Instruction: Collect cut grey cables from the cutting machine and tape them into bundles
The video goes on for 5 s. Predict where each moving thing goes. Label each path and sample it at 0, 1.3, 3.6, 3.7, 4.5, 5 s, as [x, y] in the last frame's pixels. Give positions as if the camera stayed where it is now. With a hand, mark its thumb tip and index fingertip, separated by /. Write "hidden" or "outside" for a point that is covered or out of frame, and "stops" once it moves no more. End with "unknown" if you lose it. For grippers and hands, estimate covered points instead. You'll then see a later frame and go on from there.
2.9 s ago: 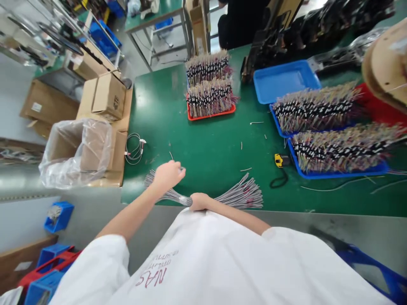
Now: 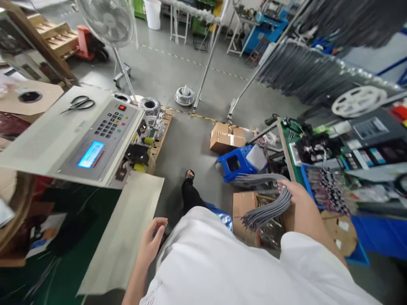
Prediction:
taped bundle of grey cables: [284, 188] [260, 101] hidden hidden hidden hidden
left hand: [165, 228]/[169, 225] [238, 66]/[237, 70] unknown
right hand: [274, 175]/[277, 176] [257, 100]/[257, 102] unknown

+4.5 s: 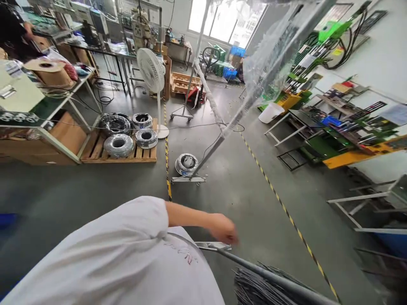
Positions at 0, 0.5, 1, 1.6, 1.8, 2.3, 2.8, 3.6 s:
long grey feed cable: [219, 125] [219, 125] [215, 123] [194, 126] [194, 123] [197, 120] [196, 117] [187, 121]
left hand: [235, 248]/[240, 252] [172, 157]/[176, 158] [195, 135]/[194, 140] [173, 132]/[173, 138] [169, 127]/[169, 133] [190, 127]/[193, 127] [193, 118]/[193, 123] [183, 132]/[183, 135]

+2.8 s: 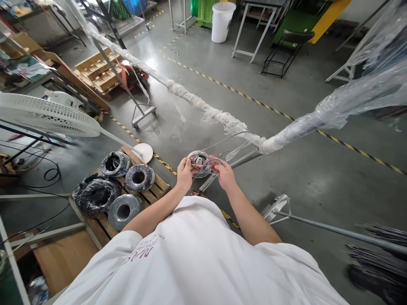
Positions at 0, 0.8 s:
long grey feed cable: [202, 166] [197, 183]
left hand: [191, 159]/[194, 161] [193, 183]/[193, 180]
right hand: [215, 166]/[211, 158] [201, 172]/[195, 166]

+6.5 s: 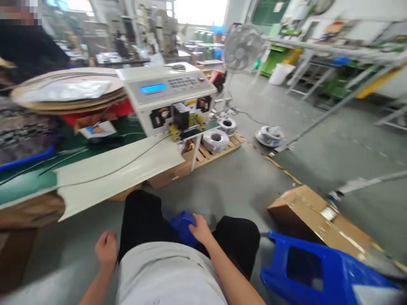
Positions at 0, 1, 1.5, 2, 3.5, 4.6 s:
cut grey cable: [114, 171] [117, 182] [118, 188] [125, 253] [167, 225] [167, 227]
cut grey cable: hidden hidden hidden hidden [106, 183] [126, 181]
right hand: [191, 224]/[192, 213] [184, 207]/[181, 202] [182, 202]/[179, 200] [167, 178]/[160, 176] [200, 193]/[198, 190] [197, 191]/[195, 189]

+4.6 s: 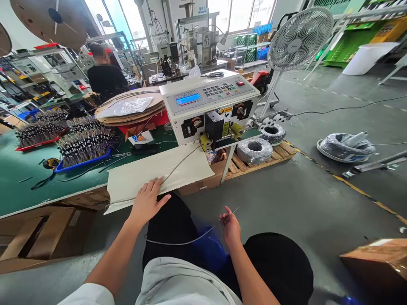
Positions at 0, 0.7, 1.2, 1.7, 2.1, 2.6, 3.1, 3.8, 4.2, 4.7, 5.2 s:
cut grey cable: [191, 241] [189, 241] [193, 237] [194, 232] [183, 238] [184, 240] [188, 239] [189, 236] [190, 239] [184, 234] [182, 233]
cut grey cable: [156, 188] [151, 235] [189, 239] hidden hidden hidden hidden hidden hidden hidden hidden
cut grey cable: hidden hidden [161, 183] [161, 183] [161, 183] [161, 183] [155, 194] [158, 239] [157, 239] hidden hidden
left hand: [167, 194]/[163, 179] [185, 246]/[187, 244] [187, 240]/[188, 239] [192, 237]/[195, 231] [178, 192]/[178, 178] [173, 184]/[164, 166] [153, 199]/[153, 191] [178, 245]/[182, 240] [178, 248]/[182, 242] [160, 240]/[161, 231] [158, 234]/[157, 230]

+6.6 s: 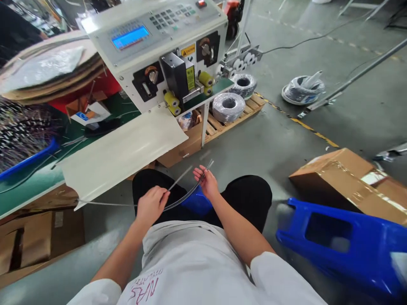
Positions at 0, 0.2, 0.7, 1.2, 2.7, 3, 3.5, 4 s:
cut grey cable: [175, 204] [183, 201] [182, 200] [183, 199] [178, 203] [179, 202] [177, 205] [170, 203]
cut grey cable: [143, 204] [136, 208] hidden hidden hidden hidden hidden hidden
cut grey cable: hidden hidden [125, 140] [125, 140] [132, 185] [145, 213] [142, 214] hidden
left hand: [167, 194]/[166, 194] [184, 199]/[182, 203] [185, 199]/[183, 202] [181, 194]/[183, 192] [139, 186]/[138, 182] [168, 206]/[169, 203] [177, 208]/[177, 206] unknown

